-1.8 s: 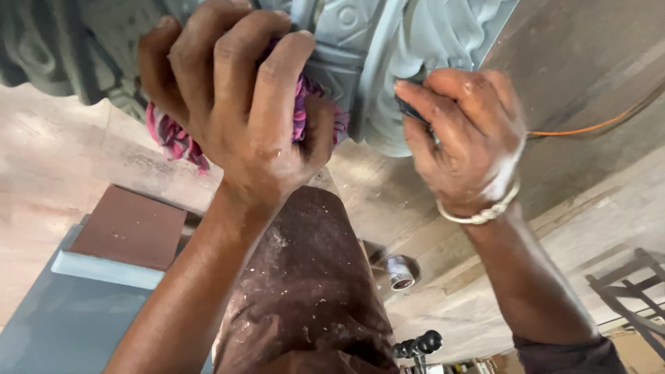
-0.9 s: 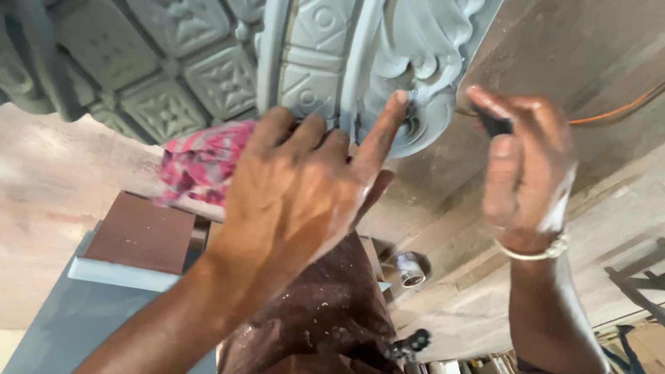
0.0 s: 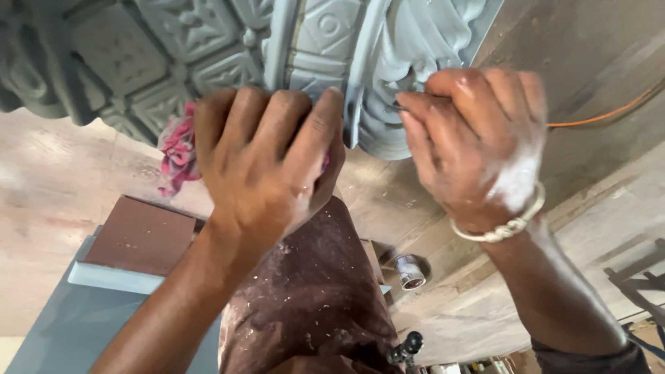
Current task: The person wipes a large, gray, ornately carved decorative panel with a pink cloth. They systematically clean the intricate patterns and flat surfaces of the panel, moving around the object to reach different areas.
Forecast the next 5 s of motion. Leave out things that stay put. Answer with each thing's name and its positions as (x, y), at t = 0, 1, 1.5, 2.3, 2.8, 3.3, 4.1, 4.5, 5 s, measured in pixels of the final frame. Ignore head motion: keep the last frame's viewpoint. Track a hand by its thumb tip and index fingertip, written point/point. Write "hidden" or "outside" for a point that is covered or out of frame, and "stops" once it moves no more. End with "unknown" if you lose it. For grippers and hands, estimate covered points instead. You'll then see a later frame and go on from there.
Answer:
pink patterned cloth: (192, 149) (190, 153) (192, 157) (182, 160) (186, 154) (189, 157) (203, 157) (202, 107) outside
small black sandpaper piece: (407, 105) (403, 125) (370, 127) (429, 141) (386, 139) (396, 141) outside outside outside
left hand: (323, 111)/(332, 92) (298, 131)/(301, 104) (293, 129)/(304, 106) (292, 135)/(296, 110) (292, 134)/(300, 110) (305, 126)/(309, 102) (324, 131)/(310, 109) (360, 90)/(377, 7) outside
right hand: (402, 107)/(425, 106) (392, 130)/(411, 117) (365, 135)/(379, 127) (429, 149)/(433, 140) (389, 131)/(400, 129) (391, 132)/(394, 124) outside outside outside

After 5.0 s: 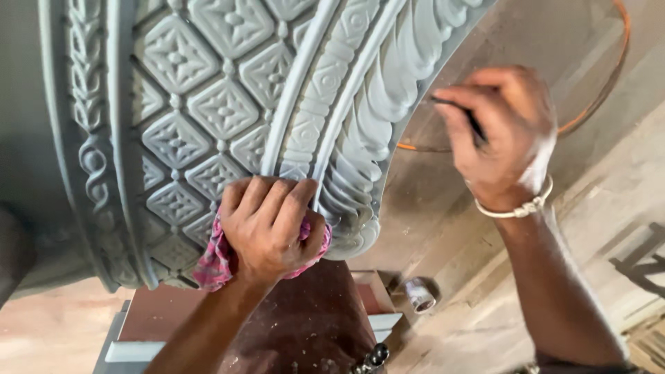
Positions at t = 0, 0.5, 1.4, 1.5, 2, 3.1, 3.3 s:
pink patterned cloth: (231, 252) (224, 254) (214, 261) (221, 275) (259, 348) (334, 217) (370, 236)
small black sandpaper piece: (468, 118) (401, 119) (292, 128) outside hidden hidden hidden
left hand: (311, 205)/(310, 180) (313, 204)/(310, 176) (309, 227)/(303, 190) (295, 256)/(287, 227) (215, 315)/(227, 283) (252, 208)/(218, 184) (254, 212)/(222, 191)
right hand: (442, 109)/(446, 99) (392, 114)/(400, 106) (300, 192)/(297, 127) (161, 311)/(119, 226) (279, 350)/(280, 252) (339, 245)/(307, 228) (401, 263)/(359, 259)

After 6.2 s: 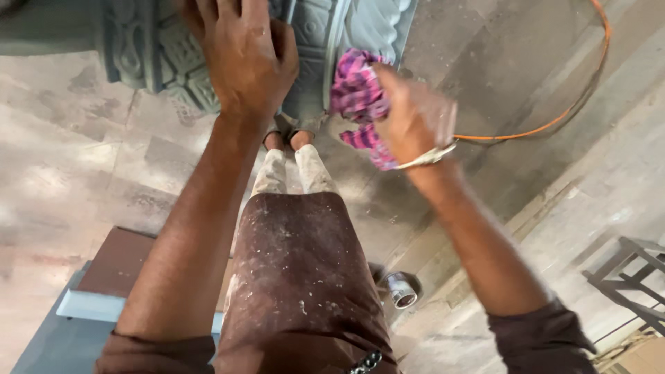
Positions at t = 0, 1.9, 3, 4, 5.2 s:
pink patterned cloth: (362, 102) outside hidden outside outside
right hand: (387, 104)/(388, 72) outside unknown

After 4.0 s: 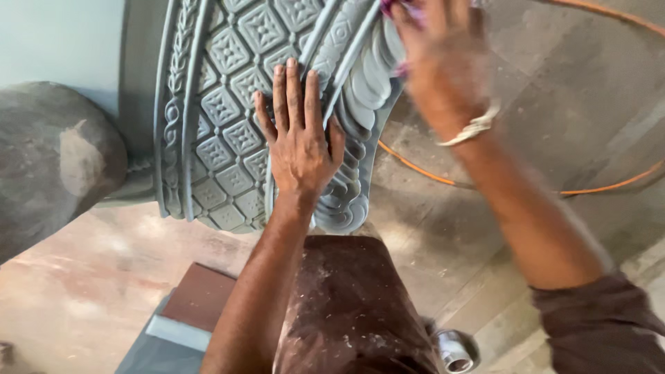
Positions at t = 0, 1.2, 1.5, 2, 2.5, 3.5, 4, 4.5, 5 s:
pink patterned cloth: (403, 15) (321, 5) (309, 10) (259, 224) (262, 185) (285, 160) (295, 123) (219, 115) (230, 124)
left hand: (331, 118)/(309, 72) (304, 140)/(276, 91) (220, 128)/(193, 83) (266, 116)/(261, 79) (329, 124)/(337, 90) outside (312, 5)/outside (214, 151)/(202, 147) (184, 167)/(167, 146)
right hand: (410, 35)/outside (323, 3)/outside (309, 72)/(312, 56) (264, 254)/(274, 251) (266, 210)/(269, 188) (266, 188)/(270, 168) (328, 136)/(313, 89) (262, 142)/(244, 118) (223, 94)/(205, 77)

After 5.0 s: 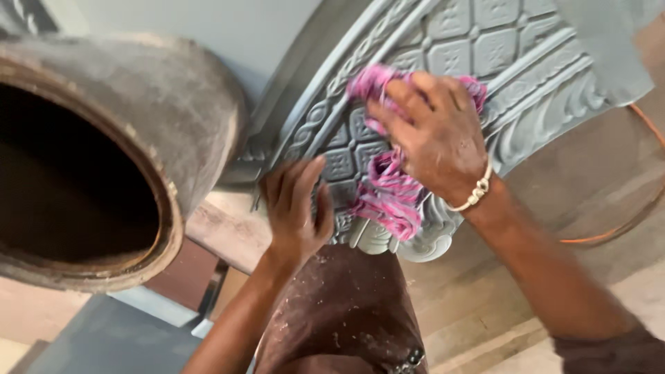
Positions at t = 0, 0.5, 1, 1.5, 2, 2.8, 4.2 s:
pink patterned cloth: (393, 151) (403, 139) (425, 135) (424, 142) (458, 113) (481, 106) (389, 219)
left hand: (322, 179)/(320, 157) (325, 167)/(319, 140) (329, 166)/(326, 139) (368, 159)/(365, 122) (398, 148)/(383, 101) (384, 200)/(362, 150) (289, 271)/(278, 249)
right hand: (393, 118)/(387, 97) (400, 92)/(378, 71) (463, 58)/(455, 21) (468, 57)/(460, 30) outside (523, 43)/(522, 19) (370, 240)/(356, 209)

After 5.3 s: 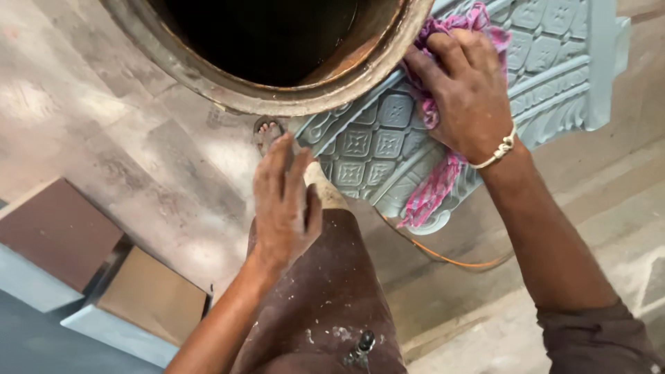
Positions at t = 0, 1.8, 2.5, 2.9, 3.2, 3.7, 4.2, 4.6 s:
pink patterned cloth: (457, 93) hidden (439, 65) (462, 98) (401, 120) (334, 121) outside outside
large open metal can: (272, 31) (272, 31) (272, 31) outside outside outside outside outside
left hand: (308, 183)/(304, 146) (411, 118)/(405, 67) (309, 190)/(264, 161) (190, 64)/outside (212, 27)/outside unknown

